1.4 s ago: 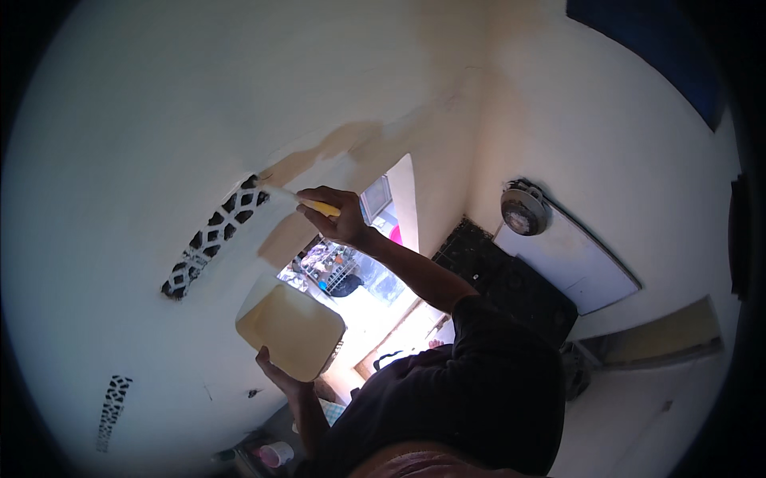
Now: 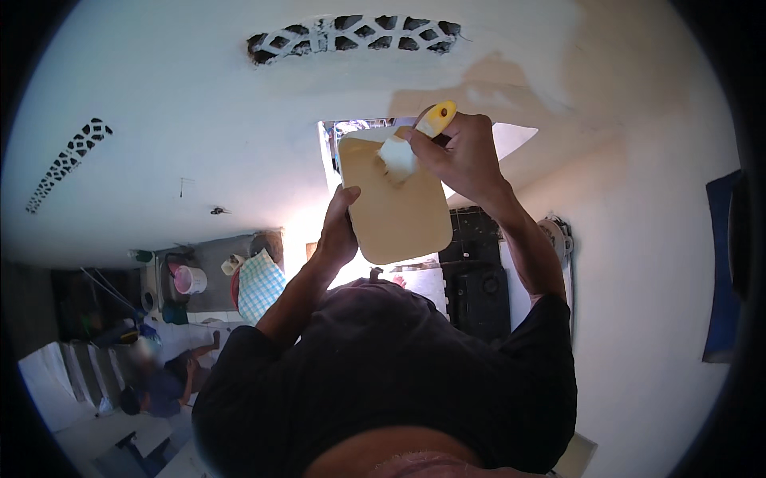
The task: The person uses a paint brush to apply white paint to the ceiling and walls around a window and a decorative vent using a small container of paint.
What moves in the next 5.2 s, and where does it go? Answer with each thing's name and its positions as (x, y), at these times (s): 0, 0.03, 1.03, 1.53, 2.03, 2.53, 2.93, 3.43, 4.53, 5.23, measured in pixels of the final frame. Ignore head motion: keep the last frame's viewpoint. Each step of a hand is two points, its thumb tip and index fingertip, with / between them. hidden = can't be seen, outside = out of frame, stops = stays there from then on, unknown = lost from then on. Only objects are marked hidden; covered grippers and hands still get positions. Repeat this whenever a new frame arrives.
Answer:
yellow-handled paint brush: (414, 136) (413, 137) (449, 179) (491, 177) (496, 151) (460, 147) (445, 207) (488, 156) (492, 107) (426, 109)
cream square paint container: (394, 197) (394, 197) (404, 194) (408, 190) (419, 193) (417, 204) (406, 186) (413, 195) (371, 188) (347, 192)
left hand: (353, 188)/(382, 184) (352, 188)/(382, 185) (362, 183)/(388, 185) (368, 178)/(395, 175) (379, 181)/(404, 181) (379, 186)/(407, 189) (372, 177)/(402, 177) (376, 182)/(400, 176) (331, 182)/(356, 173) (308, 193)/(333, 177)
right hand: (410, 137)/(420, 139) (409, 137)/(419, 140) (445, 180)/(446, 174) (487, 178)/(484, 176) (490, 162)/(496, 157) (463, 162)/(470, 149) (446, 208)/(448, 202) (485, 167)/(489, 163) (495, 113)/(496, 105) (422, 120)/(433, 111)

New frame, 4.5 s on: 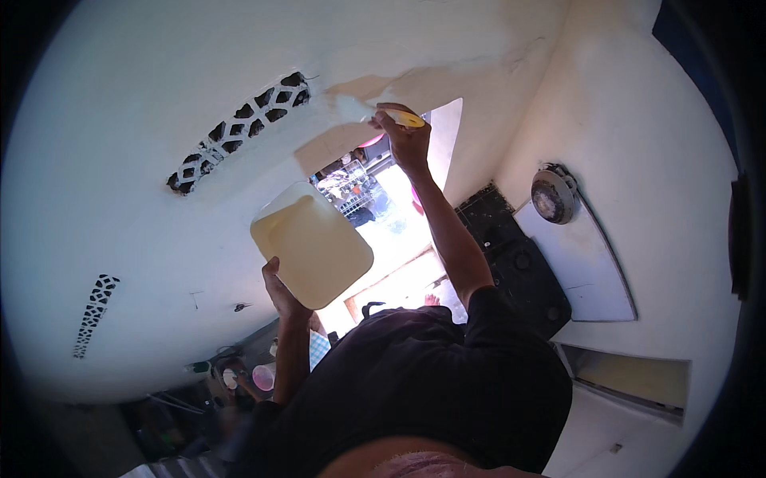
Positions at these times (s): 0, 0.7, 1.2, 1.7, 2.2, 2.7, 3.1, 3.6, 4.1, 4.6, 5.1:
yellow-handled paint brush: (377, 115) (318, 156) (448, 95) (374, 121) (389, 113) (482, 62) (387, 106) (493, 65) (427, 91) (386, 123) (378, 135)
cream square paint container: (311, 246) (289, 260) (287, 260) (281, 259) (287, 256) (307, 240) (321, 227) (332, 231) (359, 214) (370, 211) (367, 215)
left hand: (274, 258)/(295, 239) (255, 276)/(274, 253) (253, 279)/(271, 255) (246, 278)/(264, 254) (252, 273)/(271, 248) (270, 257)/(290, 235) (287, 241)/(308, 218) (303, 244)/(320, 228) (323, 223)/(344, 212) (347, 216)/(357, 210) (331, 221)/(355, 214)
right hand: (382, 118)/(381, 110) (321, 168)/(324, 154) (443, 99)/(449, 94) (372, 127)/(378, 117) (382, 123)/(392, 112) (484, 63)/(488, 61) (385, 118)/(389, 104) (496, 61)/(494, 63) (429, 67)/(430, 73) (380, 106)/(388, 114) (372, 126)/(381, 130)

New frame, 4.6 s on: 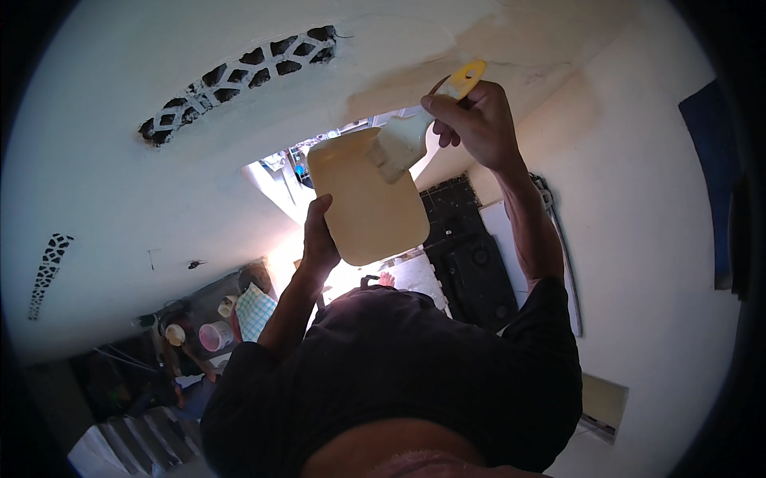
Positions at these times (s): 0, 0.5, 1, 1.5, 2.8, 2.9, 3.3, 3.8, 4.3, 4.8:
yellow-handled paint brush: (426, 118) (412, 128) (442, 154) (380, 168) (403, 180) (407, 184) (415, 174) (391, 180) (411, 205) (437, 174)
cream square paint container: (367, 197) (366, 203) (356, 212) (364, 223) (363, 221) (360, 218) (362, 215) (370, 224) (358, 221) (377, 208)
left hand: (342, 199)/(353, 193) (325, 202)/(353, 198) (319, 209)/(344, 208) (323, 218)/(351, 214) (319, 213)/(349, 211) (320, 212)/(349, 217) (319, 212)/(347, 200) (328, 212)/(355, 211) (318, 212)/(347, 210) (340, 202)/(364, 204)
right hand: (427, 98)/(430, 109) (410, 117)/(415, 123) (455, 135)/(450, 141) (376, 163)/(390, 167) (411, 190)/(411, 174) (411, 193)/(417, 182) (410, 185)/(424, 184) (391, 199)/(395, 177) (410, 208)/(418, 197) (435, 184)/(442, 172)

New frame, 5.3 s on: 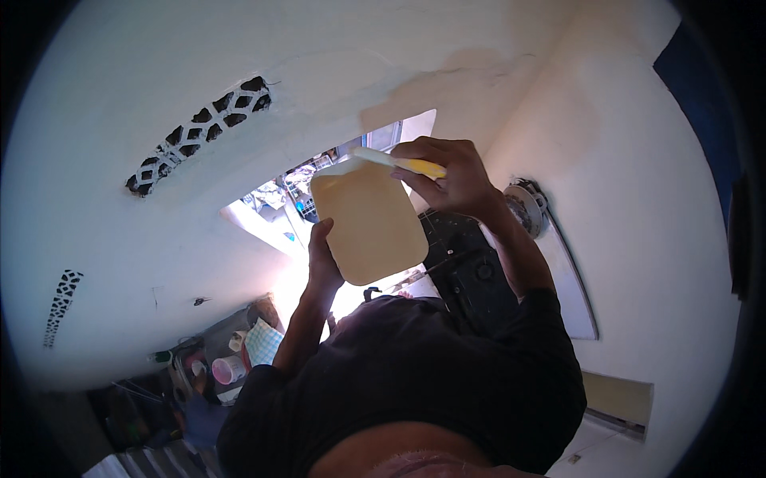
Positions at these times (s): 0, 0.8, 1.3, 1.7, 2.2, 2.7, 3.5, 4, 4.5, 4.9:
yellow-handled paint brush: (395, 161) (400, 164) (420, 158) (417, 156) (484, 89) (512, 67) (504, 75) (415, 95) (433, 98) (440, 95)
cream square paint container: (369, 220) (382, 210) (379, 207) (387, 205) (386, 202) (348, 212) (331, 224) (322, 220) (320, 227) (314, 228)
left hand: (327, 222)/(355, 214) (345, 212)/(370, 203) (341, 207)/(367, 198) (345, 205)/(369, 195) (347, 204)/(367, 192) (308, 220)/(327, 202) (288, 238)/(309, 216) (285, 231)/(303, 210) (281, 240)/(301, 217) (276, 240)/(293, 217)
right hand: (398, 176)/(398, 156) (408, 172)/(405, 157) (424, 169)/(425, 155) (425, 167)/(422, 151) (490, 93)/(489, 83) (513, 69)/(515, 66) (501, 77)/(505, 75) (417, 100)/(419, 93) (427, 104)/(435, 96) (445, 97)/(444, 93)

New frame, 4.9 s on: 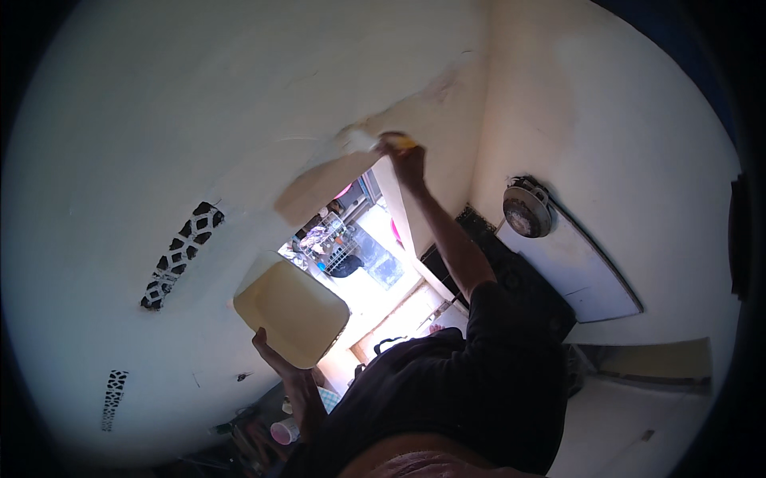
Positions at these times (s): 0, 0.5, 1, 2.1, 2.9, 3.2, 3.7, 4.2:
yellow-handled paint brush: (378, 142) (357, 169) (313, 214) (294, 264) (318, 304) (330, 251) (319, 240) (313, 260)
cream square paint container: (291, 311) (293, 307) (327, 293) (338, 300) (331, 289) (335, 292) (339, 294) (350, 296)
left hand: (259, 329)/(273, 304) (261, 324)/(276, 300) (291, 309)/(307, 293) (304, 305)/(327, 297) (295, 300)/(316, 280) (297, 303)/(316, 283) (300, 305)/(320, 288) (315, 301)/(336, 293)
right hand: (383, 142)/(382, 138) (358, 176)/(361, 164) (308, 201)/(314, 204) (298, 269)/(296, 257) (312, 306)/(315, 299) (318, 249)/(332, 242) (319, 258)/(335, 241) (322, 270)/(316, 255)

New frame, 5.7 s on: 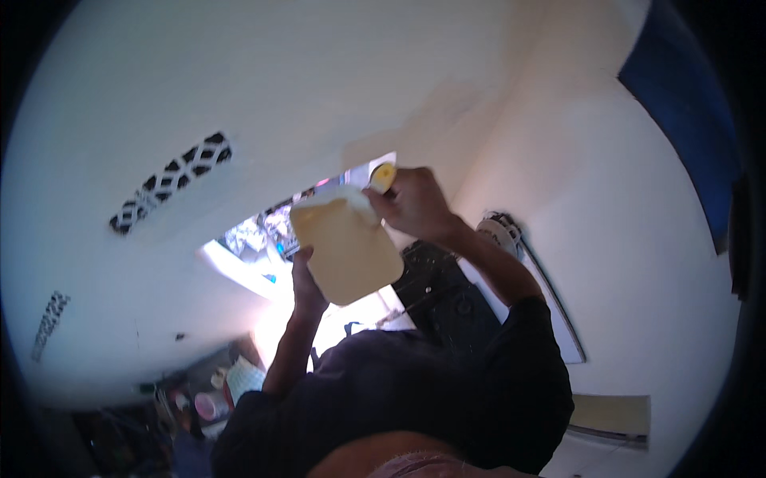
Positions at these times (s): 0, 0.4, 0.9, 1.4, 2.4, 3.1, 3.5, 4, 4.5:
yellow-handled paint brush: (371, 191) (343, 197) (350, 264) (375, 189) (355, 248) (371, 182) (368, 238) (367, 183) (353, 254)
left hand: (315, 256)/(326, 242) (312, 252)/(338, 246) (303, 247)/(329, 236) (307, 250)/(330, 238) (305, 244)/(330, 231) (315, 248)/(338, 241) (308, 242)/(332, 229) (316, 248)/(337, 235) (300, 258)/(322, 243)
right hand: (370, 193)/(374, 188) (349, 207)/(349, 192) (349, 270)/(353, 262) (370, 189)/(381, 190) (355, 253)/(357, 245) (373, 187)/(375, 177) (367, 245)/(368, 238) (370, 188)/(368, 181) (356, 258)/(355, 247)

